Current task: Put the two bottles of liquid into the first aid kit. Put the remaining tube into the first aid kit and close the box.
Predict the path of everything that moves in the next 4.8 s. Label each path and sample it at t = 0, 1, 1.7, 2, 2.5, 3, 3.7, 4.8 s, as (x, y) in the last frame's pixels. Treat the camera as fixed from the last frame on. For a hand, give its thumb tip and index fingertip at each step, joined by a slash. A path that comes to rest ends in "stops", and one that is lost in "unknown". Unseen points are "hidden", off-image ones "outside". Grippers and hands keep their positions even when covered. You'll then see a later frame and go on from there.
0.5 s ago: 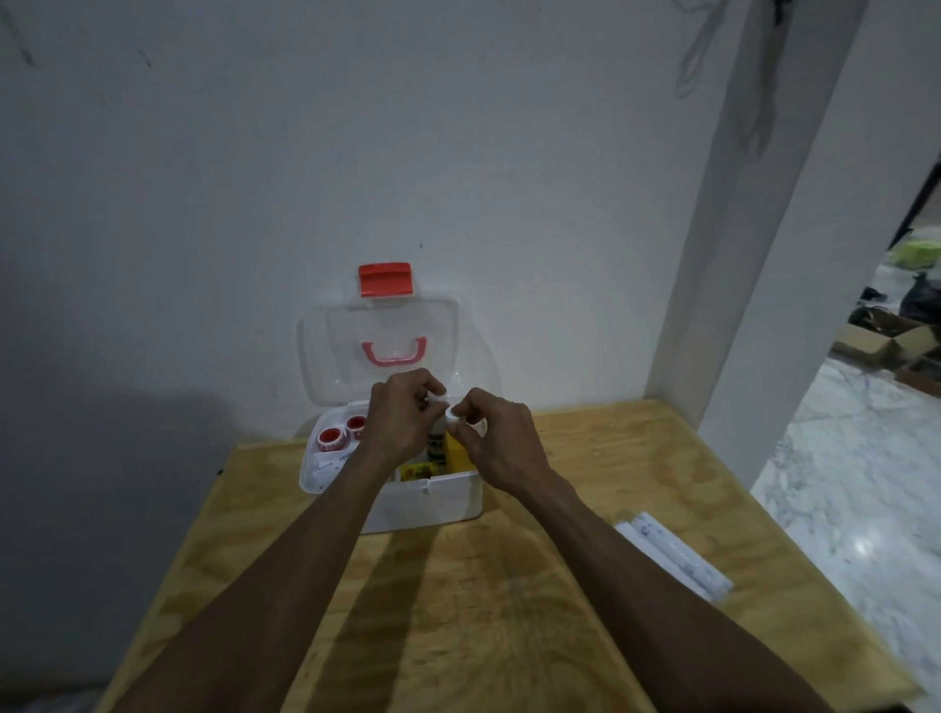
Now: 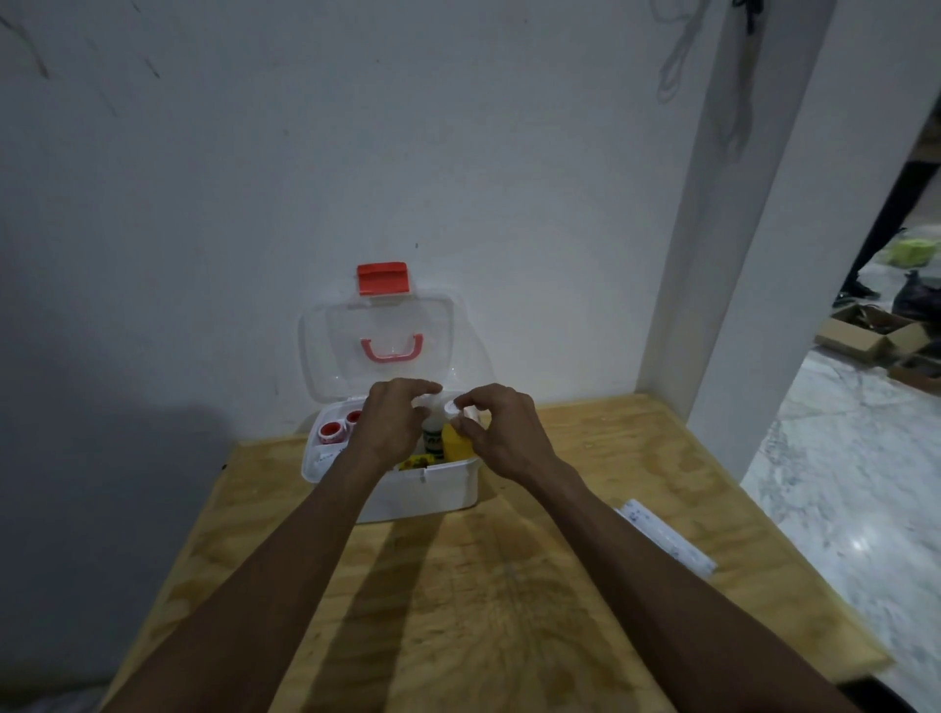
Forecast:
white tube: (652, 547) (663, 561) (638, 545) (560, 490) (419, 411) (438, 441) stops
white tube: (669, 537) (681, 552) (662, 537) (606, 485) (481, 412) (467, 434) (463, 447) (464, 443)
left hand: (426, 404)/(433, 382) (639, 528)/(612, 534) (625, 497)/(616, 486) (550, 453)/(544, 437) (413, 385)/(399, 363) (438, 425)/(433, 410) (440, 441)/(439, 421) (381, 373)/(363, 356)
right hand: (454, 410)/(458, 399) (635, 515)/(635, 493) (643, 495)/(637, 478) (594, 445)/(592, 427) (483, 376)/(490, 365) (464, 410)/(470, 402) (466, 433)/(465, 425) (458, 363)/(464, 347)

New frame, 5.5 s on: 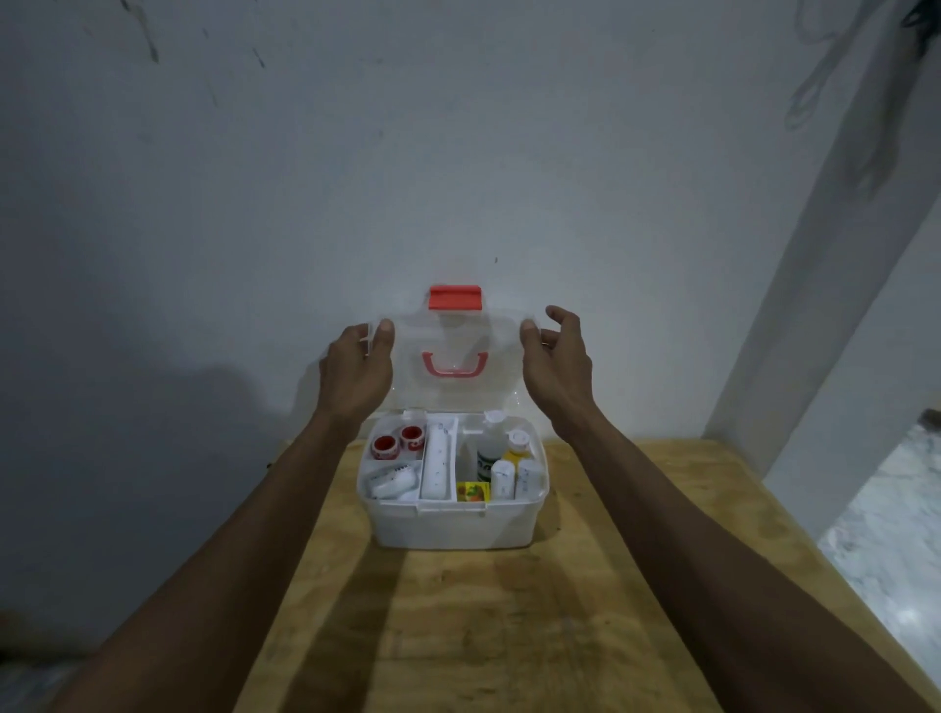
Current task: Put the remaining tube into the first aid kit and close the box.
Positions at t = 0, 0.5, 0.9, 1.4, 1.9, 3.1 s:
clear first aid kit lid with red handle and latch: (453, 357) (455, 385) (455, 440) (454, 445) (454, 457) (447, 428)
left hand: (384, 318)/(371, 326) (390, 367)/(369, 370) (406, 467)/(374, 434) (410, 468)/(385, 446) (436, 497)/(380, 440) (432, 463)/(381, 410)
right hand: (531, 319)/(550, 307) (537, 370)/(539, 355) (526, 449)/(526, 424) (510, 464)/(519, 438) (470, 497)/(511, 434) (458, 459)/(506, 401)

